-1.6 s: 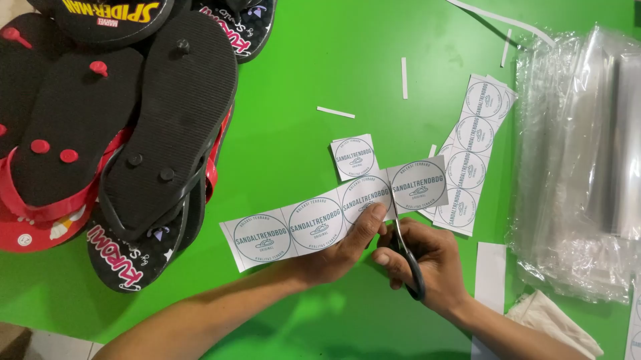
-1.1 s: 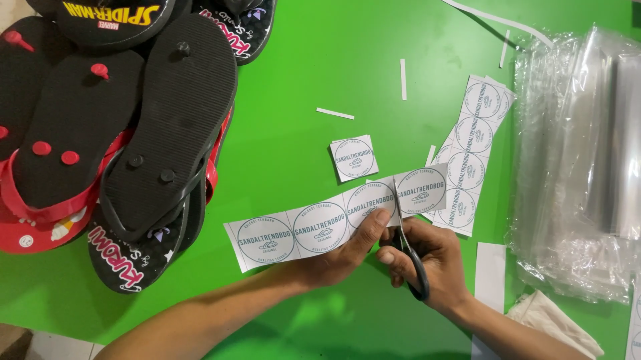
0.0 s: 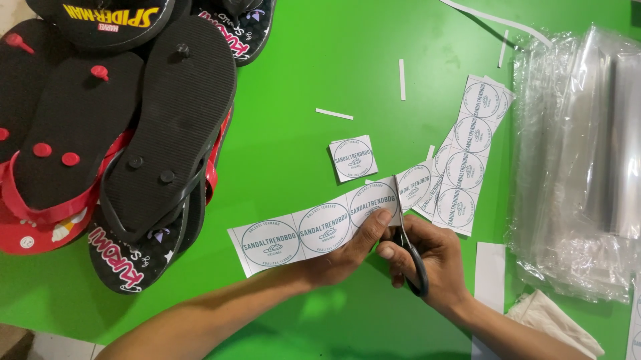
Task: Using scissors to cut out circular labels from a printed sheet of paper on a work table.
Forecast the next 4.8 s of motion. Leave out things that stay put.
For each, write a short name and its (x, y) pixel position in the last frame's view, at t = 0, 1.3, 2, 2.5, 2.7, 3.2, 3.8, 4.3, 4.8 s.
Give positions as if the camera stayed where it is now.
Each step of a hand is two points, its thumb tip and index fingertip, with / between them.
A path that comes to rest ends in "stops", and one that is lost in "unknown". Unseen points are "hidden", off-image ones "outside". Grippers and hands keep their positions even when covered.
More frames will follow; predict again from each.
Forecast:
black-handled scissors: (406, 241) (424, 216) (404, 239) (396, 250) stops
printed paper label strip: (338, 222) (325, 215) (327, 174) (354, 198) stops
left hand: (386, 211)/(396, 234) (402, 203)/(400, 223) (347, 177)/(362, 173) (368, 216)/(371, 201) (366, 216)/(372, 200) (368, 216)/(372, 202) (363, 215)/(371, 201) (365, 215)/(369, 201) (372, 205)/(379, 215)
right hand: (382, 250)/(383, 242) (394, 220)/(399, 219) (381, 259)/(382, 245) (375, 268)/(374, 253) (375, 269)/(375, 254) (376, 270)/(375, 255) (375, 265)/(380, 260) stops

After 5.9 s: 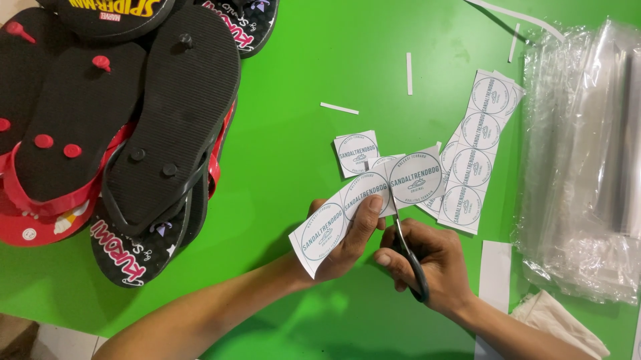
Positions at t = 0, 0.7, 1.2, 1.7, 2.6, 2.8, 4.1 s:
black-handled scissors: (403, 243) (405, 241) (405, 240) (409, 238) (411, 237) (411, 236) (405, 226)
printed paper label strip: (365, 199) (371, 204) (371, 204) (376, 207) (373, 210) (374, 209) (357, 213)
left hand: (375, 220)/(379, 204) (383, 207)/(384, 222) (382, 205)/(383, 225) (386, 209)/(368, 235) (386, 209)/(380, 234) (388, 209)/(370, 236) (386, 203)/(387, 224)
right hand: (378, 256)/(390, 259) (382, 253)/(388, 254) (381, 253)/(393, 262) (385, 252)/(388, 245) (387, 249)/(389, 245) (388, 248)/(390, 243) (382, 236)/(389, 243)

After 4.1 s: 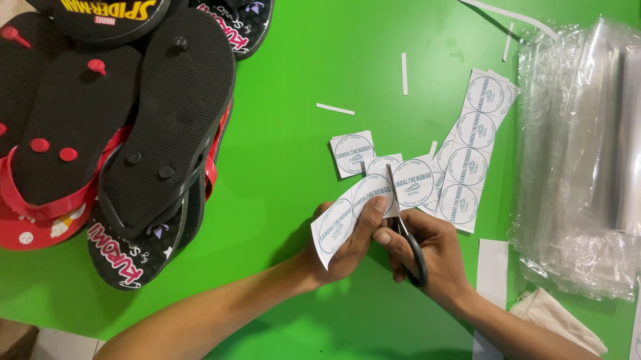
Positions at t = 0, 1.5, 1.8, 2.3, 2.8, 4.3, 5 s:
black-handled scissors: (401, 226) (442, 201) (399, 240) stops
printed paper label strip: (353, 213) (359, 164) (353, 155) (380, 186) stops
left hand: (381, 203)/(383, 224) (356, 163)/(363, 200) (351, 175)/(356, 191) (371, 201)/(368, 217) (371, 202)/(373, 218) (371, 202)/(367, 222) (370, 202)/(377, 216)
right hand: (378, 236)/(386, 242) (415, 203)/(411, 201) (376, 259)/(376, 243) (377, 266)/(376, 248) (377, 266)/(375, 249) (378, 265)/(376, 252) (373, 260)/(381, 258)

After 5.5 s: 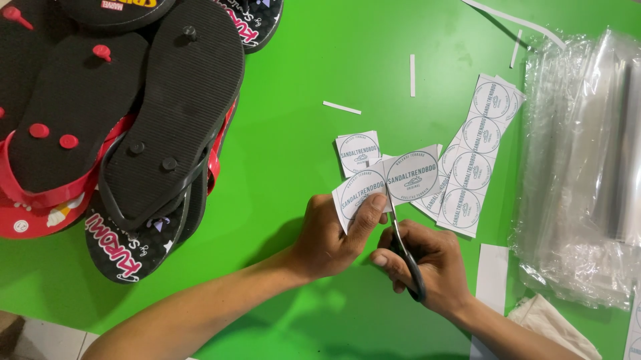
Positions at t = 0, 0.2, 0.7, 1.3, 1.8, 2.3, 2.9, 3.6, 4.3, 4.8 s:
black-handled scissors: (401, 244) (400, 243) (406, 244) (405, 241) (402, 236) (402, 237) (403, 237) (402, 233) (430, 213) (450, 203)
printed paper label strip: (386, 188) (387, 190) (394, 198) (393, 198) (365, 200) (366, 203) (369, 206) (369, 204) (383, 202) (392, 203)
left hand: (377, 202)/(383, 215) (379, 203)/(383, 219) (386, 213)/(378, 231) (387, 213)/(379, 232) (377, 196)/(377, 200) (381, 195)/(374, 206) (384, 195)/(378, 205) (382, 192)/(376, 204) (385, 193)/(380, 207) (392, 196)/(379, 211)
right hand: (376, 258)/(387, 260) (376, 257)/(386, 259) (384, 255)/(385, 247) (381, 255)/(388, 253) (377, 252)/(388, 253) (378, 251)/(386, 255) (380, 250)/(386, 253) (379, 245)/(388, 252) (403, 221)/(410, 225) (418, 210)/(421, 195)

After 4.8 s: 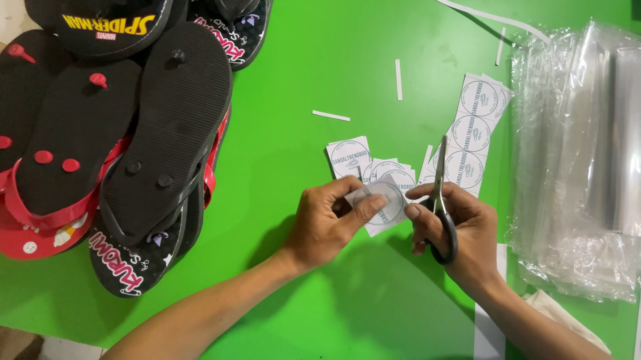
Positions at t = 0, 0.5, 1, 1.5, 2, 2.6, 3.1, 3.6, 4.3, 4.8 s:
black-handled scissors: (439, 203) (433, 208) (396, 245) (395, 246) (395, 247) (396, 247) stops
printed paper label strip: (381, 206) (381, 221) (344, 190) (348, 192) stops
left hand: (380, 199)/(369, 215) (401, 235)/(386, 244) (363, 197)/(357, 215) (368, 202)/(361, 217) (367, 204)/(358, 221) (368, 202)/(358, 222) (368, 202)/(360, 222) stops
right hand: (408, 212)/(410, 197) (406, 216)/(409, 216) (375, 269)/(380, 248) (373, 269)/(379, 251) (375, 270)/(379, 251) (375, 268)/(379, 251) (376, 265)/(380, 252) (374, 263)/(382, 257) stops

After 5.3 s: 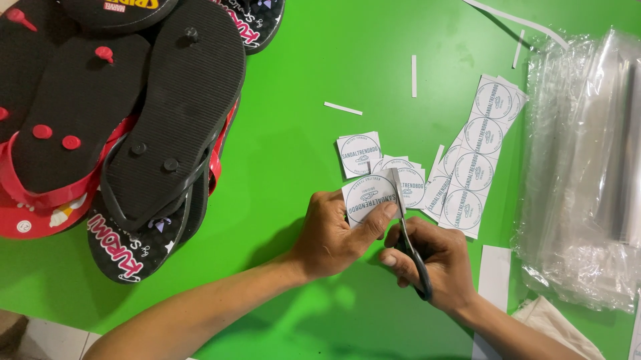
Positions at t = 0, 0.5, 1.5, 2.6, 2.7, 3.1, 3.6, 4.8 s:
black-handled scissors: (408, 242) (408, 240) (410, 239) (413, 237) (413, 237) (412, 237) (411, 233) (542, 228)
printed paper label strip: (371, 199) (371, 200) (376, 205) (382, 210) (382, 210) (381, 209) (378, 206) (409, 187)
left hand: (389, 208)/(384, 222) (389, 207)/(381, 224) (394, 214)/(375, 236) (401, 220)/(377, 241) (403, 221)/(375, 242) (402, 221)/(378, 241) (397, 216)/(375, 239) (398, 179)/(400, 141)
right hand: (384, 257)/(392, 256) (385, 256)/(394, 256) (386, 253)/(392, 251) (388, 250)/(395, 245) (389, 249)/(391, 242) (389, 249)/(394, 245) (389, 248)/(393, 246) (508, 234)/(501, 230)

